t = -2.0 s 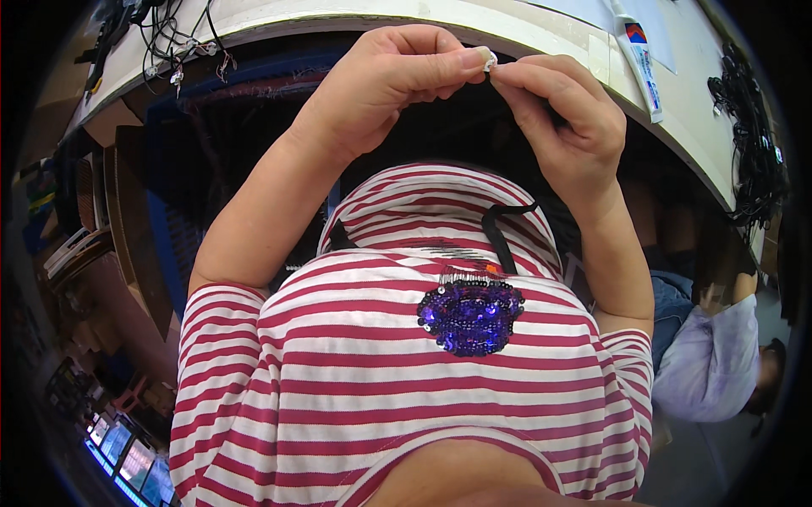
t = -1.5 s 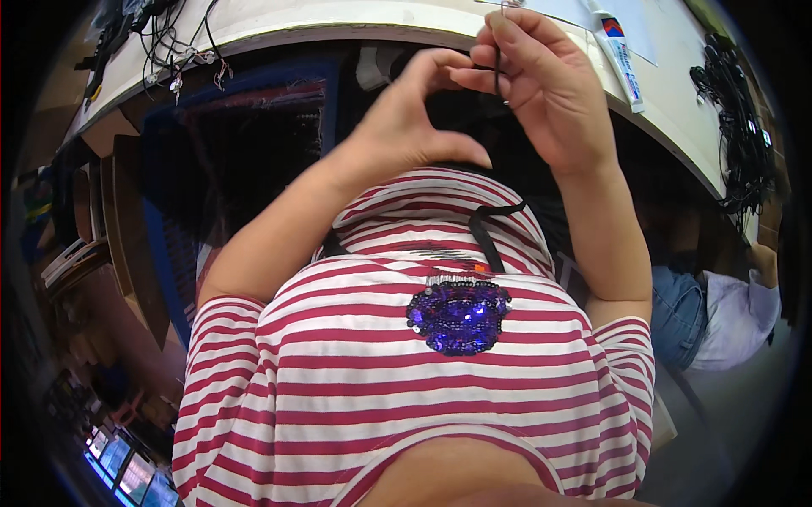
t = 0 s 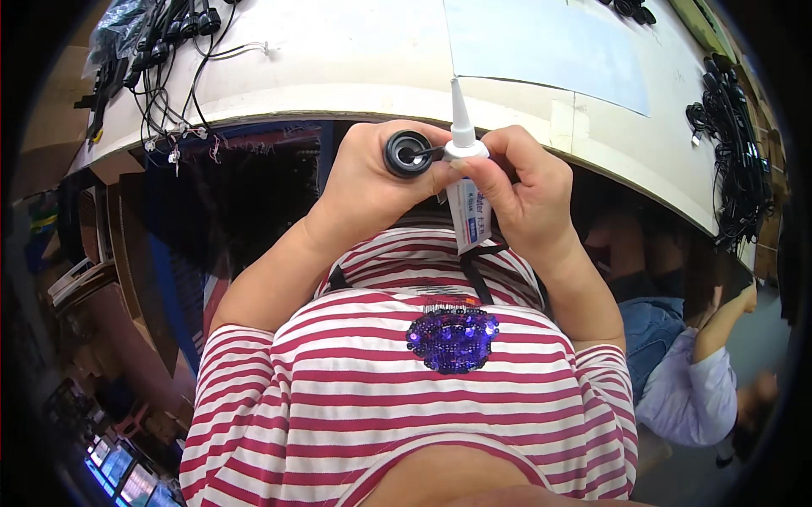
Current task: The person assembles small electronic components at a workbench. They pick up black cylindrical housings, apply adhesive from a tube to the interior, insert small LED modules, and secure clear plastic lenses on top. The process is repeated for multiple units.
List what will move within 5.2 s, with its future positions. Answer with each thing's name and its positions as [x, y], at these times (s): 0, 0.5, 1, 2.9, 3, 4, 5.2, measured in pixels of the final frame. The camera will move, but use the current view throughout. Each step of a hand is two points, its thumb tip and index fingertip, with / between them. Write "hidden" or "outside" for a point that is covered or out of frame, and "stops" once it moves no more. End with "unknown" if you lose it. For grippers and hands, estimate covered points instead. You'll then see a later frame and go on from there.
black gooseneck lamp housing with wired LED: [407, 153] [418, 163] [426, 176] [452, 183] [452, 183] [470, 153] [455, 84]
white adhesive tube: [468, 190] [474, 209] [478, 223] [578, 261] [577, 263] [619, 204] [586, 94]
left hand: [464, 174]/[458, 151] [476, 196]/[471, 168] [483, 203]/[474, 186] [478, 212]/[467, 197] [477, 211]/[467, 197] [501, 212]/[496, 159] [529, 130]/[518, 26]
right hand: [461, 160]/[478, 158] [468, 182]/[482, 179] [473, 194]/[486, 196] [545, 197]/[529, 230] [546, 199]/[529, 235] [627, 121]/[589, 135] [430, 188]/[434, 181]

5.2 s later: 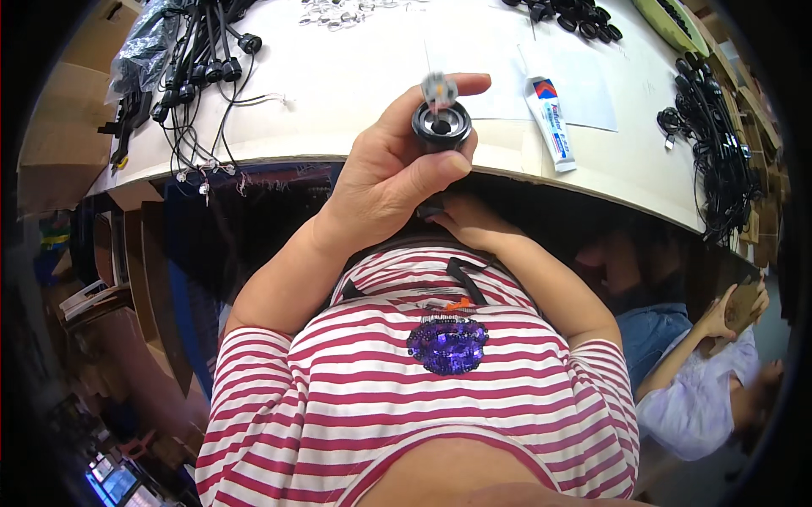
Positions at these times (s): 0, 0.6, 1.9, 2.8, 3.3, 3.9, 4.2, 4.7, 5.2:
black gooseneck lamp housing with wired LED: [440, 125] [446, 145] [457, 218] [281, 139] [298, 102] [333, 105] [356, 94] [376, 92] [394, 96]
clear plastic lens: hidden hidden hidden hidden [434, 2] [451, 51] [448, 53] [452, 53] [415, 61]
left hand: [473, 163]/[475, 79] [442, 200]/[451, 115] [432, 220]/[466, 217] [286, 172]/[307, 99] [282, 126]/[329, 81] [318, 128]/[375, 103] [350, 115]/[392, 104] [370, 107]/[408, 104] [401, 118]/[417, 108]
right hand: [429, 217]/[432, 211] [426, 206]/[420, 199] [444, 192]/[438, 182] [451, 91]/[450, 80] outside [454, 58]/[460, 43] [453, 55]/[458, 47] [451, 59]/[458, 49] [419, 71]/[409, 52]

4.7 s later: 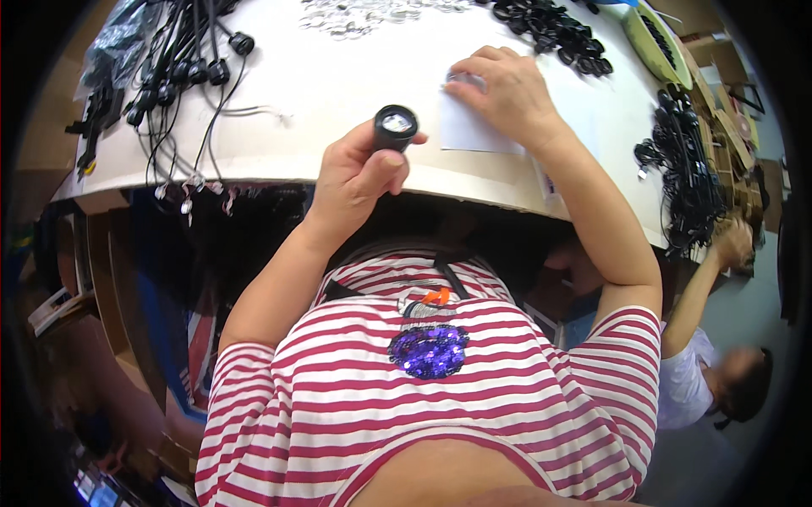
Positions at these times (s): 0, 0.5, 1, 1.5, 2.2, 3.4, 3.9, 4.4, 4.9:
black gooseneck lamp housing with wired LED: [395, 128] [409, 131] [422, 146] [396, 154] [413, 158] [466, 207] [464, 218] [476, 199] [480, 197]
clear plastic lens: [454, 79] [440, 102] [429, 142] [400, 148] [419, 153] hidden hidden hidden hidden
black retaining ring: hidden hidden hidden [548, 42] [470, 88] [484, 206] [483, 220] [496, 196] [498, 194]
left hand: [397, 150]/[419, 138] [417, 157]/[430, 146] [428, 177]/[434, 153] [409, 188]/[423, 161] [416, 188]/[427, 167] [470, 234]/[472, 215] [458, 243]/[463, 215] [475, 226]/[471, 198] [487, 227]/[476, 196]
right hand: [453, 85]/[460, 75] [444, 113]/[435, 91] [449, 140]/[430, 105] [533, 50]/[542, 32] [475, 112]/[467, 79] [485, 226]/[475, 183] [494, 239]/[487, 200] [494, 226]/[494, 177] [492, 215]/[510, 188]

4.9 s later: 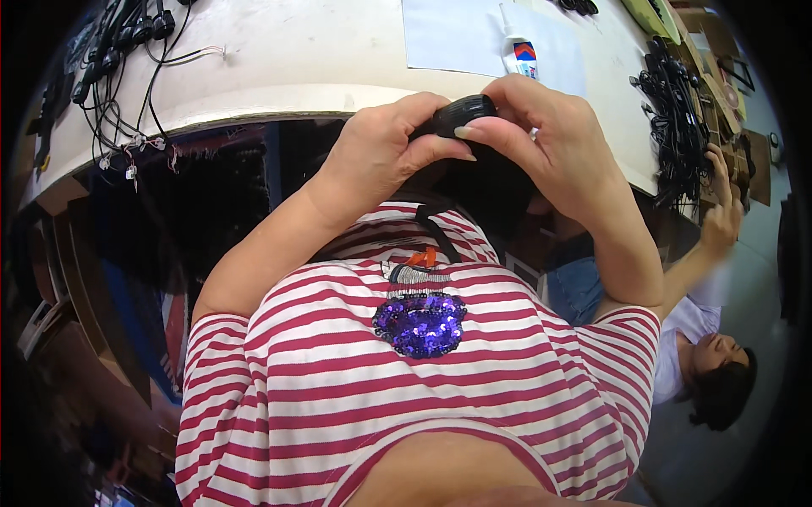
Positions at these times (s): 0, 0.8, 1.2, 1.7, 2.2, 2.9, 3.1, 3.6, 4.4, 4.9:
black gooseneck lamp housing with wired LED: [457, 118] outside [552, 255] [617, 108] [629, 54] [616, 33] [594, 19] [617, 37] [622, 39] [626, 41]
left hand: [466, 153]/[452, 120] [379, 14]/[455, 22] [365, 39]/[411, 16] [382, 54]/[414, 38] [412, 86]/[429, 73] [373, 104]/[389, 85] [369, 108]/[386, 89] [379, 112]/[393, 92] [218, 74]/[223, 54] [108, 39]/[103, 42]
right hand: [474, 134]/[492, 106] [467, 199]/[453, 212] unknown

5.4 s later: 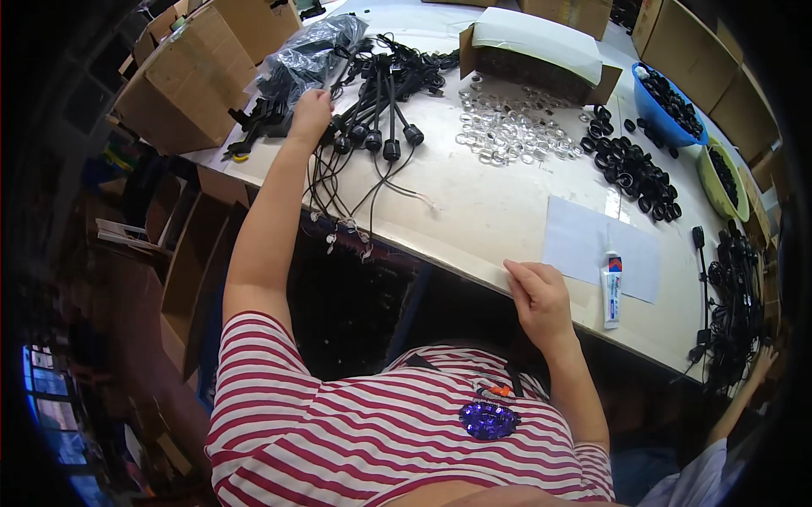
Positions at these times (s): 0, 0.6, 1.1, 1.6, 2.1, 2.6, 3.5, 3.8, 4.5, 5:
black gooseneck lamp housing with wired LED: [326, 133] [254, 169] [404, 184] [394, 285] [537, 284] [465, 228] [502, 334] [513, 349] hidden hidden
left hand: [330, 94]/[329, 100] [272, 142]/[286, 139] [356, 221]/[370, 206] [340, 304]/[403, 222] [531, 346]/[554, 276] [464, 284]/[492, 235] [504, 353]/[514, 315] [479, 316]/[489, 298] [488, 317]/[492, 306] [486, 325]/[484, 324]
right hand: [515, 280]/[512, 266] [578, 269]/[600, 221] [508, 312]/[516, 307] [501, 355]/[506, 345] [516, 343]/[524, 334] [508, 335]/[506, 324] [507, 317]/[500, 310] [504, 321]/[493, 327] [499, 333]/[499, 339] [504, 330]/[501, 334]

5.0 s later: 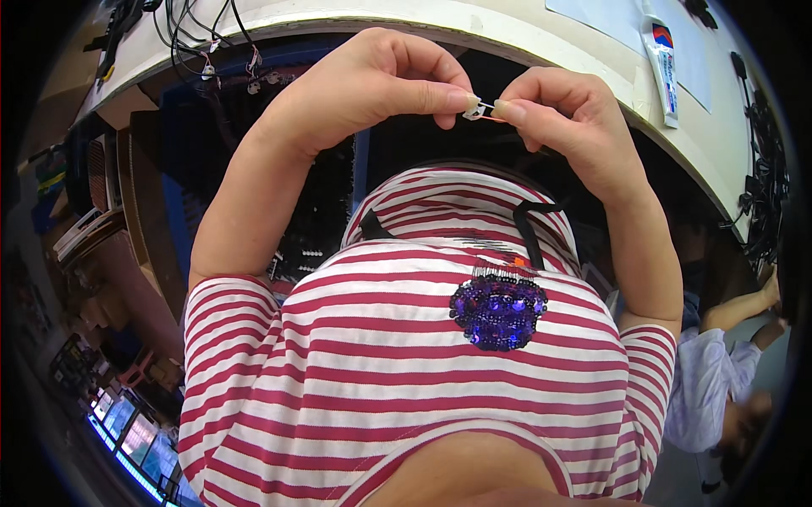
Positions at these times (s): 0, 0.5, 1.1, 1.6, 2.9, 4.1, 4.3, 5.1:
white adhesive tube: [664, 72] [664, 72] [664, 72] [664, 72] [650, 70] [526, 114] [528, 118] [568, 126]
black gooseneck lamp housing with wired LED: hidden hidden hidden hidden [463, 12] [449, 59] [451, 61] [467, 59]
left hand: [469, 104]/[466, 106] [478, 69]/[486, 73] [480, 77]/[481, 78] [480, 80]/[484, 80] [564, 70]/[546, 50] [515, 84]/[509, 66] [517, 89]/[512, 69] [531, 108]/[529, 71]
right hand: [507, 111]/[502, 120] [518, 94]/[511, 78] [515, 104]/[514, 87] [511, 99]/[506, 79] [639, 25]/[651, 41] [509, 73]/[540, 92] [512, 77]/[544, 96] [557, 82]/[570, 101]

